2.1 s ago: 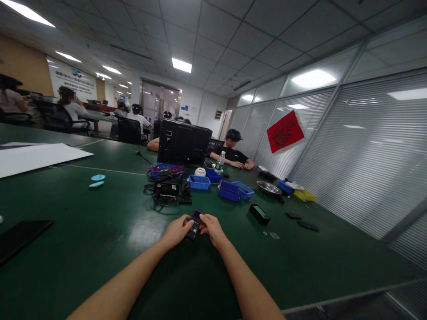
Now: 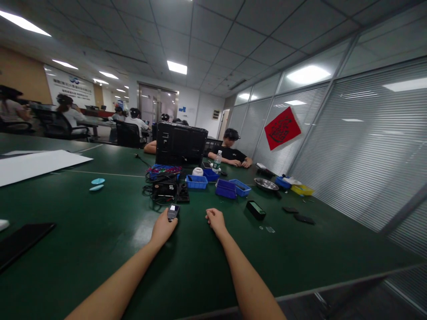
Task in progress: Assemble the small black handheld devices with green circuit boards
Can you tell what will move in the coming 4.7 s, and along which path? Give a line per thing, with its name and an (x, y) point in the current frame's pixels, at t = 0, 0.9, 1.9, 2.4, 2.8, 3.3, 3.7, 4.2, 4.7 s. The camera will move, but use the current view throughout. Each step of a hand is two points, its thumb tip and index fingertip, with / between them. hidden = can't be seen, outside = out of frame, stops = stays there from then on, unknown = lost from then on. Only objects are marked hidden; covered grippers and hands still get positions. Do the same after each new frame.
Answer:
black device housing: (173, 213) (138, 208) (89, 205) (94, 205) (121, 210) (153, 216) (172, 217) (187, 216) (212, 209)
left hand: (175, 218)/(172, 209) (140, 211)/(132, 205) (96, 200)/(77, 203) (100, 205)/(88, 202) unknown
right hand: (208, 212)/(206, 212) (208, 213)/(205, 214) (205, 219)/(199, 220) (191, 233)/(185, 241) (192, 232)/(186, 240) (191, 232)/(185, 239) (192, 226)/(186, 230) (186, 225)/(192, 209) (211, 216)/(217, 208)

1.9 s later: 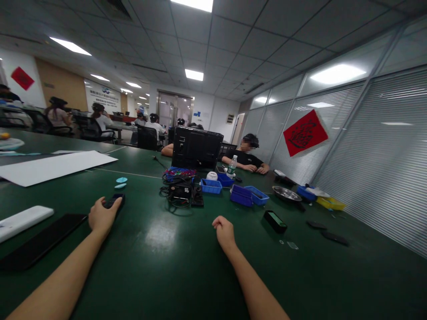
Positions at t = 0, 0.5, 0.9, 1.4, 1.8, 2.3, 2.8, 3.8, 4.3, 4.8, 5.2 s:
black device housing: (114, 202) (118, 202) (140, 209) (169, 218) (187, 220) (201, 221) (226, 216) (235, 205) (214, 221) (211, 225) (208, 228)
right hand: (220, 226)/(213, 226) (205, 240)/(199, 247) (206, 238)/(200, 246) (205, 238)/(199, 244) (206, 232)/(200, 235) (200, 230)/(206, 214) (226, 223)/(232, 215) (235, 210)/(239, 208) (220, 218)/(222, 221) (219, 218)/(219, 229) (208, 233)/(208, 223)

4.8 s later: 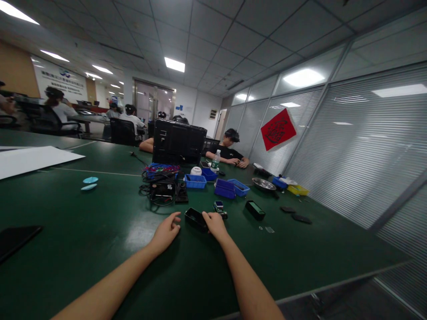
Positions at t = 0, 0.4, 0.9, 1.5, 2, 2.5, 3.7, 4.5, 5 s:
black device housing: (196, 220) (193, 223) (191, 231) stops
green circuit board with display: (220, 209) (220, 209) (220, 211) (215, 208) (209, 213) (215, 210) (211, 212) (199, 210) (192, 222)
left hand: (178, 226)/(181, 214) (180, 229)/(181, 210) (183, 236)/(186, 217) stops
right hand: (204, 212)/(204, 223) (193, 228)/(193, 218) (224, 207)/(226, 209) (217, 215)/(217, 208) (214, 210)/(217, 213) (216, 216)/(219, 209) (212, 216)/(217, 211) (204, 215)/(202, 208) (197, 231)/(195, 218)

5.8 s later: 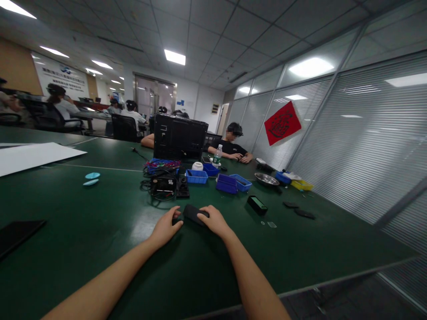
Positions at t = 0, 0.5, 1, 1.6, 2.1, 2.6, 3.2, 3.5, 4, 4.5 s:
black device housing: (195, 215) (196, 213) (198, 213) (200, 213) (203, 212) (196, 214) (182, 212) (182, 213) (169, 214) (121, 211)
left hand: (181, 223)/(180, 208) (181, 223)/(181, 210) (181, 223)/(181, 210) (181, 223)/(182, 210) (181, 223)/(182, 210) (183, 221)/(182, 211) (182, 221)/(175, 202) (179, 222)/(176, 205) (168, 223)/(163, 208) (123, 215)/(105, 204)
right hand: (199, 215)/(199, 212) (196, 221)/(199, 206) (200, 213)/(202, 207) (202, 212)/(203, 209) (208, 209)/(208, 213) (204, 209)/(203, 215) (192, 223)/(189, 219) (197, 219)/(195, 217) (202, 215)/(200, 213) (202, 214)/(200, 213)

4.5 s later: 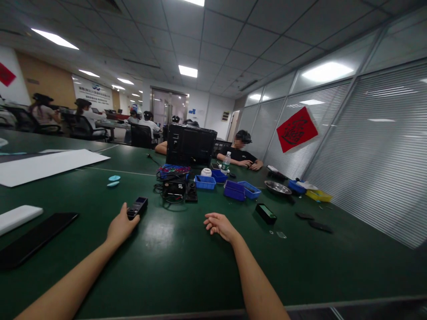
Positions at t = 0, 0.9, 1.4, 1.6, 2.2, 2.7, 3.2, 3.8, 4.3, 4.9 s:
black device housing: (137, 210) (121, 206) (155, 210) (171, 210) (198, 213) (213, 209) (226, 206) (198, 224) stops
green circuit board with display: hidden hidden hidden hidden hidden hidden hidden (223, 210) (224, 207) (232, 208)
left hand: (139, 213)/(125, 203) (124, 206)/(113, 202) (157, 213)/(150, 205) (174, 215)/(167, 206) (188, 223)/(195, 215) (189, 224)/(194, 219) (189, 225)/(194, 220) (190, 230)/(195, 213) stops
right hand: (208, 218)/(207, 217) (209, 212)/(207, 210) (211, 214)/(209, 213) (211, 215)/(209, 213) (200, 212)/(205, 205) (213, 214)/(221, 203) (226, 207)/(234, 201) (204, 215)/(199, 219) (221, 208)/(225, 206) (230, 209)/(236, 206)

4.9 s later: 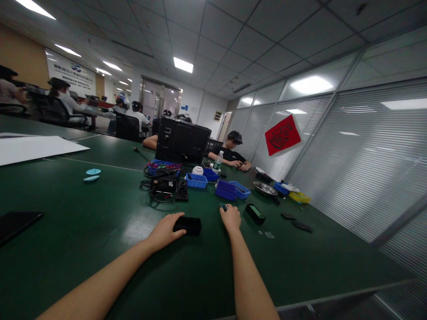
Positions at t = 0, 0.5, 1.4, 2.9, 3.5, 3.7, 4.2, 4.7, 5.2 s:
black device housing: (187, 226) (188, 226) (187, 226) (187, 228) (187, 227) (187, 227) (186, 225) (194, 216) (196, 212)
green circuit board with display: (224, 208) (215, 211) (214, 210) (190, 217) (189, 218) (188, 218) (186, 220) (194, 212) (191, 212)
left hand: (183, 232)/(184, 215) (183, 232)/(185, 215) (181, 233)/(181, 216) (181, 233)/(181, 215) (181, 233)/(181, 216) (181, 234)/(182, 215) (179, 230)/(180, 211) (176, 225)/(176, 209) (176, 225)/(175, 209)
right hand: (222, 209)/(227, 206) (220, 210)/(219, 209) (214, 212)/(217, 210) (193, 224)/(191, 215) (191, 225)/(189, 215) (191, 227)/(189, 217) (192, 221)/(189, 220) (194, 219)/(198, 216) (196, 220)/(200, 209)

